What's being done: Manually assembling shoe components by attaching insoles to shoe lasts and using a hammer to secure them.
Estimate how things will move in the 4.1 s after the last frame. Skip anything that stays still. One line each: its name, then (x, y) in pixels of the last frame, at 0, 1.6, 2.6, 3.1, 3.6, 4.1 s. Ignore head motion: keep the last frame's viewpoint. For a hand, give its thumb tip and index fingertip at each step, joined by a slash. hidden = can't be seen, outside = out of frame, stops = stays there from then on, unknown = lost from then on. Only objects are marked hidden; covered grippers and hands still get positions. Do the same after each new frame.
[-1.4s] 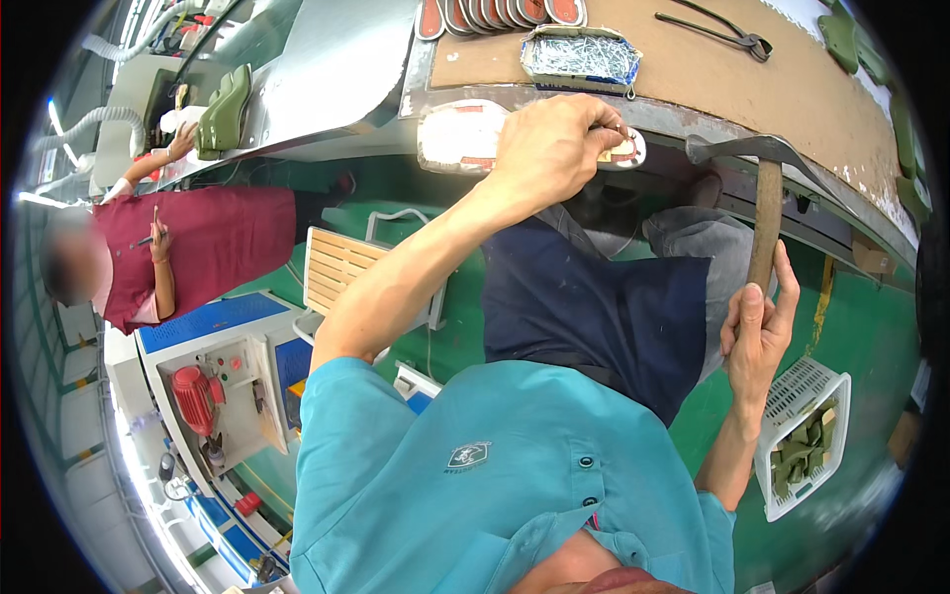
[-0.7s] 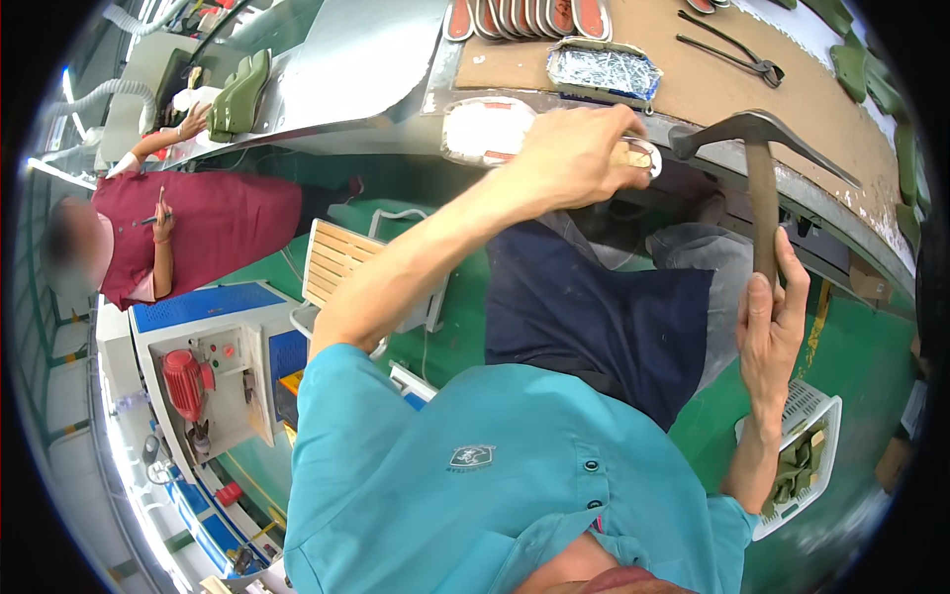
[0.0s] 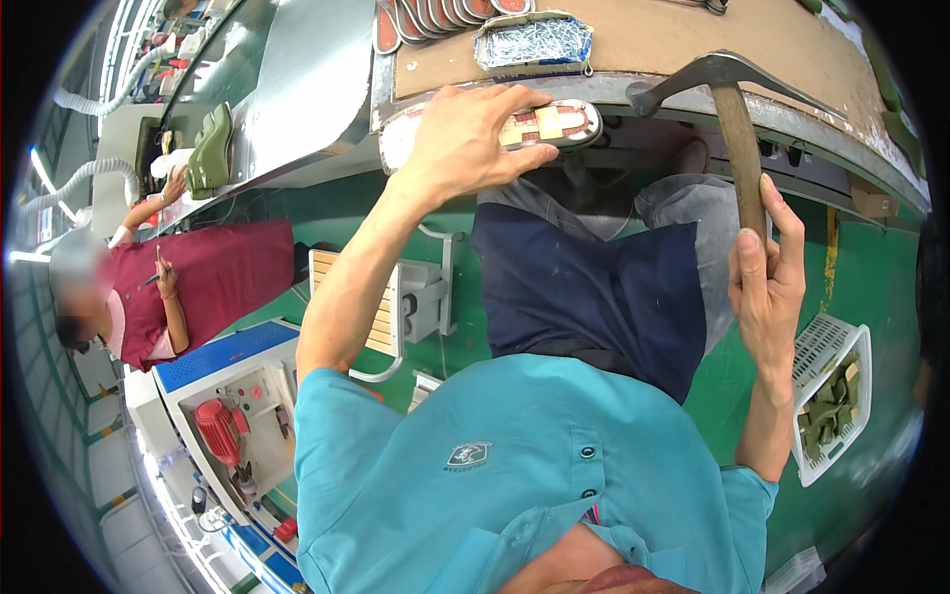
wooden-handled cobbler's hammer: (742, 148) (712, 122) (690, 142) (771, 88) (765, 75) (757, 58)
green shoe last with attached insole: (493, 131) (489, 135) (495, 139) (377, 50) (310, 92) (301, 86)
left hand: (547, 154)/(543, 103) (562, 154)/(546, 106) (561, 156)/(545, 91) (399, 64)/(354, 30) (341, 93)/(329, 103) (317, 86)/(296, 92)
right hand: (744, 235)/(758, 179) (719, 207)/(731, 164) (690, 223)/(710, 177) (787, 146)/(788, 109) (785, 129)/(783, 95) (775, 112)/(772, 76)

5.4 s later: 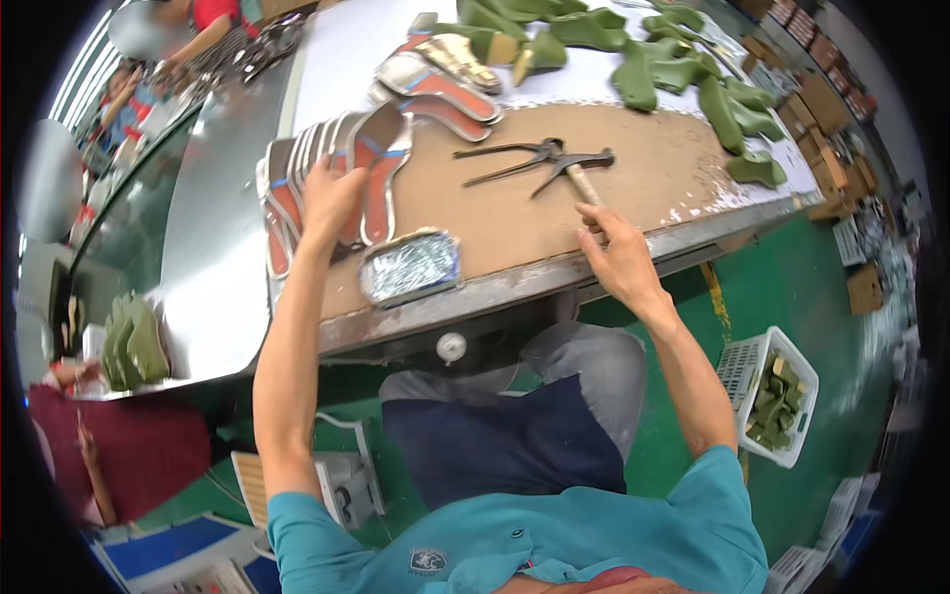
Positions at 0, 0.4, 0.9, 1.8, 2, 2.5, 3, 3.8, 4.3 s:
green shoe last: (756, 171) (756, 171) (765, 167) (643, 211) (441, 313) (399, 431) (391, 382) (396, 365) (392, 373)
orange and gray insole: (365, 156) (276, 209) (306, 382) (444, 317) (415, 290) (367, 370) (379, 357) (388, 333) (385, 338)
left hand: (359, 170)/(329, 152) (271, 215)/(289, 207) (303, 398)/(311, 383) (434, 321)/(439, 294) (431, 289)/(449, 254) (312, 417)/(286, 320) (319, 395)/(306, 376) (401, 256)/(398, 232) (420, 245)/(413, 239)
right hand: (582, 234)/(583, 209) (657, 157)/(680, 136) (750, 156)/(780, 167) (666, 240)/(670, 191) (554, 354)/(552, 296) (492, 396)/(494, 342) (464, 349)/(431, 331) (470, 343)/(447, 316) (464, 351)/(444, 322)

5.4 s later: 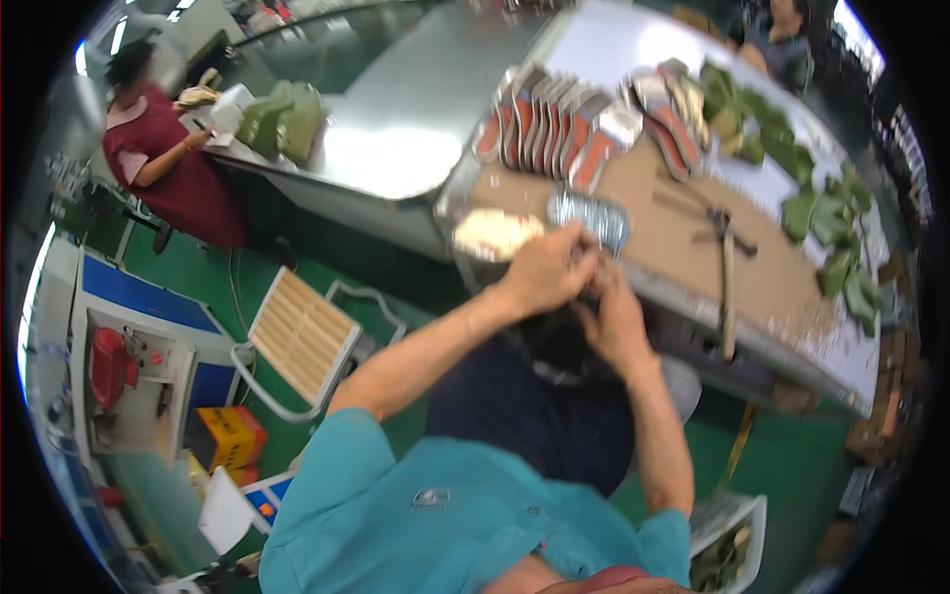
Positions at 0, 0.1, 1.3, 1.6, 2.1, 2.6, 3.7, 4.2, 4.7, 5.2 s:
wooden-handled cobbler's hammer: (727, 282) (727, 282) (657, 297) (713, 291) (666, 291) (722, 313) (649, 296) (694, 296) (676, 316) (731, 282)
green shoe last: (531, 267) (537, 258) (543, 262) (540, 262) (537, 261) (548, 270) (535, 271) (531, 276) (535, 279) (566, 266)
orange and gray insole: (527, 245) (535, 246) (541, 253) (539, 253) (536, 252) (545, 260) (534, 263) (531, 267) (535, 270) (569, 249)
left hand: (589, 259)/(589, 249) (594, 252)/(591, 241) (593, 279)/(589, 273) (590, 281)/(589, 271) (595, 288)/(593, 273) (571, 297)/(575, 249) (578, 300)/(568, 256) (580, 298)/(568, 255) (573, 305)/(572, 245) (558, 280)/(555, 232)
right hand: (580, 305)/(592, 269) (618, 293)/(641, 261) (663, 349)/(674, 310) (695, 356)/(712, 322) (672, 353)/(684, 315) (697, 372)/(724, 334) (676, 347)/(693, 311) (674, 353)/(699, 322) (650, 365)/(672, 333) (728, 326)/(737, 300)

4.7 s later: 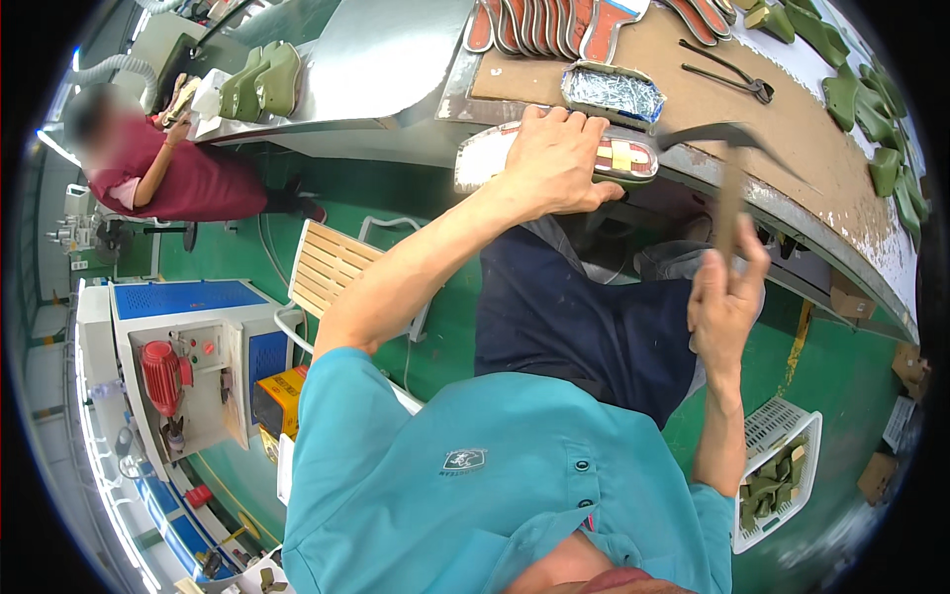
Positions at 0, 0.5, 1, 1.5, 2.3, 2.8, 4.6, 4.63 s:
wooden-handled cobbler's hammer: (729, 193) (782, 158) (793, 159) (790, 160) (789, 160) (787, 160) (793, 182) (793, 182)
green shoe last: (554, 163) (597, 140) (361, 57) (375, 61) (297, 75) stops
orange and gray insole: (554, 154) (597, 123) (376, 46) (392, 52) (316, 72) stops
orange insole with blue stripe: (609, 22) (609, 22) (609, 22) (609, 22) (609, 22) outside (691, 23) (693, 24)
left hand: (609, 190)/(595, 123) (585, 164)/(571, 111) (375, 65)/(333, 51) (392, 61)/(349, 46) (305, 98)/(270, 81) (613, 39)/(606, 11) outside outside
right hand: (707, 255)/(727, 215) (785, 210)/(792, 180) (792, 210)/(796, 188) (792, 213)/(796, 190) (791, 218)/(793, 194) (790, 208)/(799, 186) (685, 86)/(693, 65) (689, 87)/(696, 66)

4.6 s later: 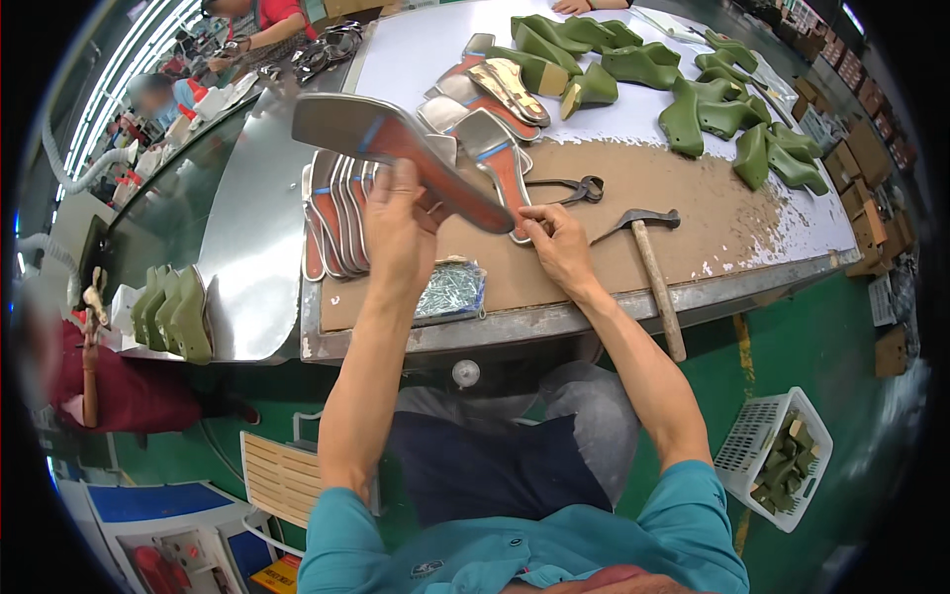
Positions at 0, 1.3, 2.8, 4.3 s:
green shoe last: (681, 119) (676, 205) (402, 405) (385, 394)
orange and gray insole: (404, 153) (326, 314) (398, 373) (392, 366)
orange insole with blue stripe: (502, 169) (473, 186) stops
left hand: (401, 170)/(423, 164) (322, 318)/(327, 303) (350, 386)/(328, 359) (450, 330)/(449, 320)
right hand: (522, 230)/(524, 202) (710, 245)/(680, 227) (490, 365)/(457, 327) (510, 342)/(514, 287)

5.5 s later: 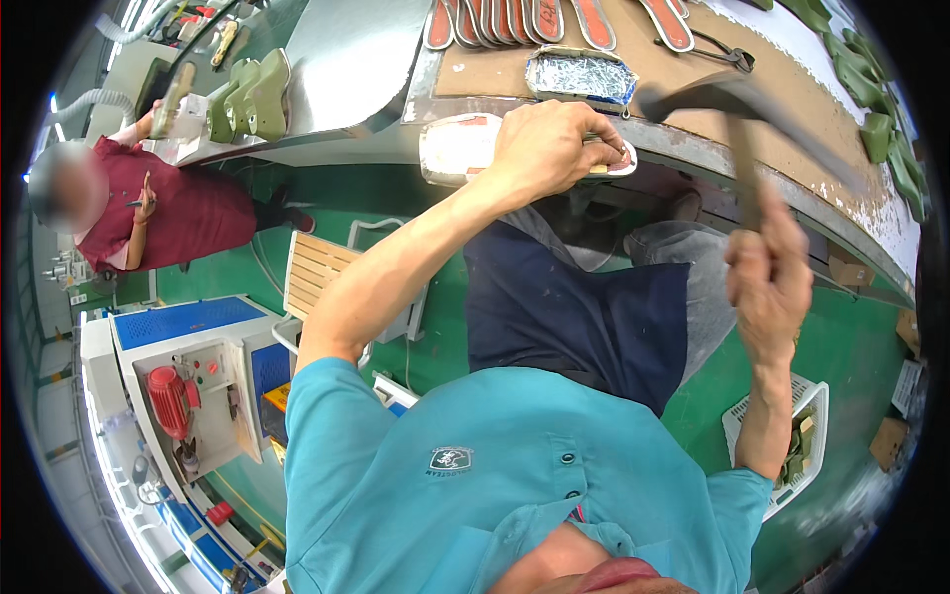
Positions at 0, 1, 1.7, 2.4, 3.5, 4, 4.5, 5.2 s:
wooden-handled cobbler's hammer: (745, 163) (810, 176) (697, 192) (746, 200) (683, 177) (742, 146) (770, 124) (776, 132)
green shoe last: (527, 159) (523, 160) (527, 157) (527, 158) (521, 166) (533, 162) (283, 49) (330, 78)
orange and gray insole: (527, 150) (525, 151) (526, 148) (527, 150) (521, 152) (528, 148) (438, 104) (355, 73)
left hand: (619, 159)/(608, 148) (575, 180)/(571, 134) (584, 179)/(577, 135) (583, 183)/(578, 137) (579, 189)/(572, 126) (564, 178)/(568, 148) (288, 50)/(278, 54) (330, 88)/(292, 87)
right hand: (738, 232)/(745, 182) (785, 265)/(816, 213) (734, 246)/(747, 209) (707, 254)/(728, 213) (693, 238)/(705, 191) (737, 202)/(749, 164) (775, 176)/(774, 147) (778, 183)/(773, 160)

